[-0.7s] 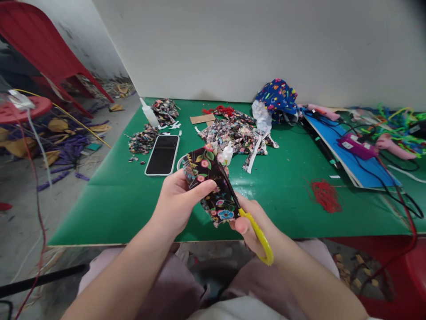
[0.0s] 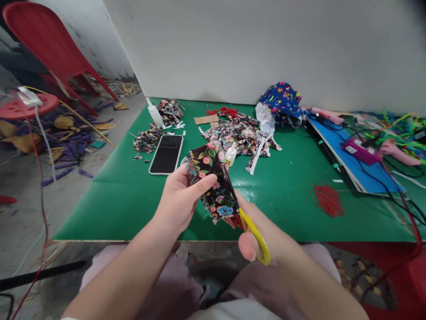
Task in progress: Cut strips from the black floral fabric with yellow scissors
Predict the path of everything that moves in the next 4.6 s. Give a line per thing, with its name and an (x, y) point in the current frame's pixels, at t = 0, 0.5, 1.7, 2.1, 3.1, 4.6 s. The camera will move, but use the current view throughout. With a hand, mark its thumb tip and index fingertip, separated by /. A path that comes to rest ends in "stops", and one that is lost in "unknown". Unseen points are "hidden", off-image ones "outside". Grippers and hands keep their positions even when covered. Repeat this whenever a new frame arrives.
black floral fabric piece: (214, 184) (215, 185) (218, 188) (219, 188) (213, 188) (220, 197)
left hand: (218, 175)/(211, 163) (221, 178)/(215, 164) (225, 180)/(218, 164) (225, 180)/(217, 164) (220, 176)/(216, 166) (227, 183)/(222, 173)

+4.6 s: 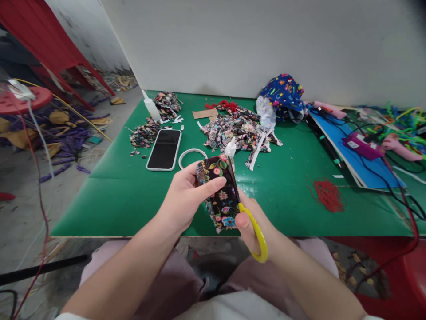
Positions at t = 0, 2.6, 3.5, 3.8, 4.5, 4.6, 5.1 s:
black floral fabric piece: (219, 193) (220, 199) stops
left hand: (226, 179)/(221, 169) (224, 178)/(220, 176) stops

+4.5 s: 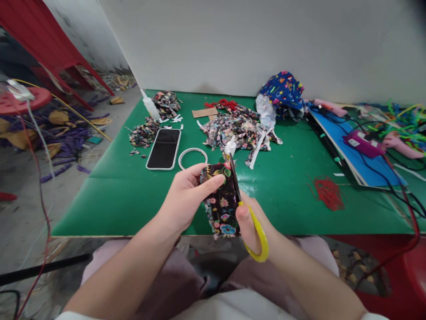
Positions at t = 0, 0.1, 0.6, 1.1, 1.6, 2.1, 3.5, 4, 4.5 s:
black floral fabric piece: (220, 199) (220, 199) (220, 199) (199, 190) (195, 179) (206, 186) (223, 205) (228, 197) (225, 194)
yellow-handled scissors: (244, 208) (244, 208) (244, 208) (244, 210) (274, 215) (273, 198) (258, 183) (273, 176) (259, 198)
left hand: (225, 177)/(221, 176) (225, 177)/(222, 177) (225, 177)/(222, 175) (212, 171)/(209, 168) (205, 181)/(203, 173) (211, 171)/(211, 165) (235, 198)/(240, 192) (225, 201)/(231, 198) (221, 200)/(227, 198)
right hand: (238, 208)/(214, 197) (238, 207)/(214, 196) (237, 208)/(214, 202) (253, 224)/(228, 210) (266, 217)/(253, 210) (259, 197)/(254, 195) (240, 185)/(249, 173) (245, 188)/(260, 173) (240, 200)/(246, 190)

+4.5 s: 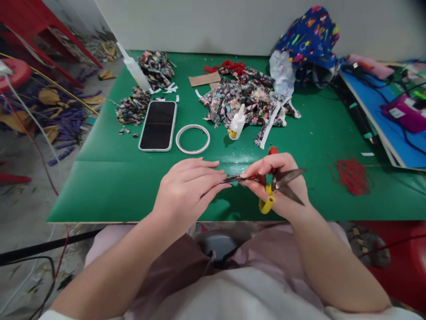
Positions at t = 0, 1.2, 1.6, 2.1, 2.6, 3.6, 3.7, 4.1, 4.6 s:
black floral fabric piece: (232, 180) (238, 182) (237, 183) (235, 178) (234, 177) (230, 168) (229, 168) (230, 161) (234, 166)
yellow-handled scissors: (275, 185) (281, 188) (274, 186) (288, 180) (280, 178) (272, 163) (270, 163) (274, 159) (275, 160)
left hand: (227, 186)/(235, 184) (230, 187)/(233, 185) (231, 184)/(230, 183) (227, 182)/(225, 178) (227, 178)/(227, 180) (224, 166)/(220, 141) (224, 165)/(217, 135) (226, 166)/(213, 130) (233, 171)/(217, 130)
right hand: (250, 186)/(259, 175) (245, 186)/(264, 183) (243, 186)/(258, 180) (249, 180)/(269, 177) (246, 178)/(264, 174) (243, 173)/(263, 162) (242, 173)/(262, 163) (241, 172)/(264, 160) (243, 170)/(265, 162)

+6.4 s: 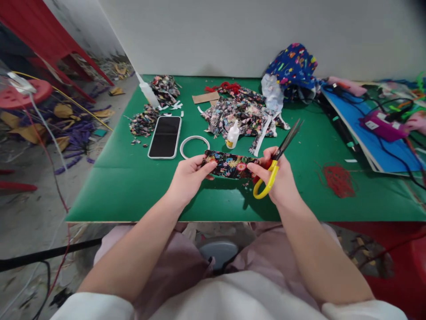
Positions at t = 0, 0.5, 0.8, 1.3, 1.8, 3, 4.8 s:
black floral fabric piece: (230, 165) (227, 190) (221, 186) (229, 181) (227, 177) (177, 126) (172, 176)
yellow-handled scissors: (275, 161) (264, 169) (293, 151) (269, 172) (255, 194) (258, 162) (262, 196)
left hand: (219, 162)/(218, 164) (232, 192)/(231, 190) (232, 182)/(235, 171) (233, 186)/(233, 169) (230, 187)/(229, 167) (173, 128)/(174, 137) (168, 177)/(180, 161)
right hand: (248, 165)/(266, 160) (242, 176)/(255, 168) (272, 144)/(281, 149) (246, 171)/(257, 164) (233, 198)/(241, 190) (245, 167)/(264, 157) (259, 202)/(245, 201)

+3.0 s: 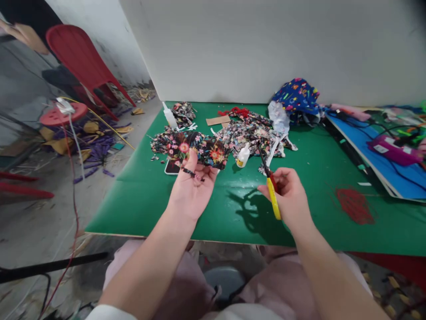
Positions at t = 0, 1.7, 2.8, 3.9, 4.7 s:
black floral fabric piece: (198, 149) (202, 196) (190, 200) (204, 161) (230, 192)
yellow-handled scissors: (270, 182) (277, 217) (288, 202) (278, 226) (269, 235)
left hand: (194, 150)/(195, 158) (202, 198)/(206, 182) (161, 180)/(199, 202) (208, 165)/(205, 163) (236, 191)/(236, 192)
right hand: (257, 187)/(274, 178) (275, 224)/(259, 222) (309, 225)/(272, 211) (266, 239)/(267, 232) (279, 254)/(268, 251)

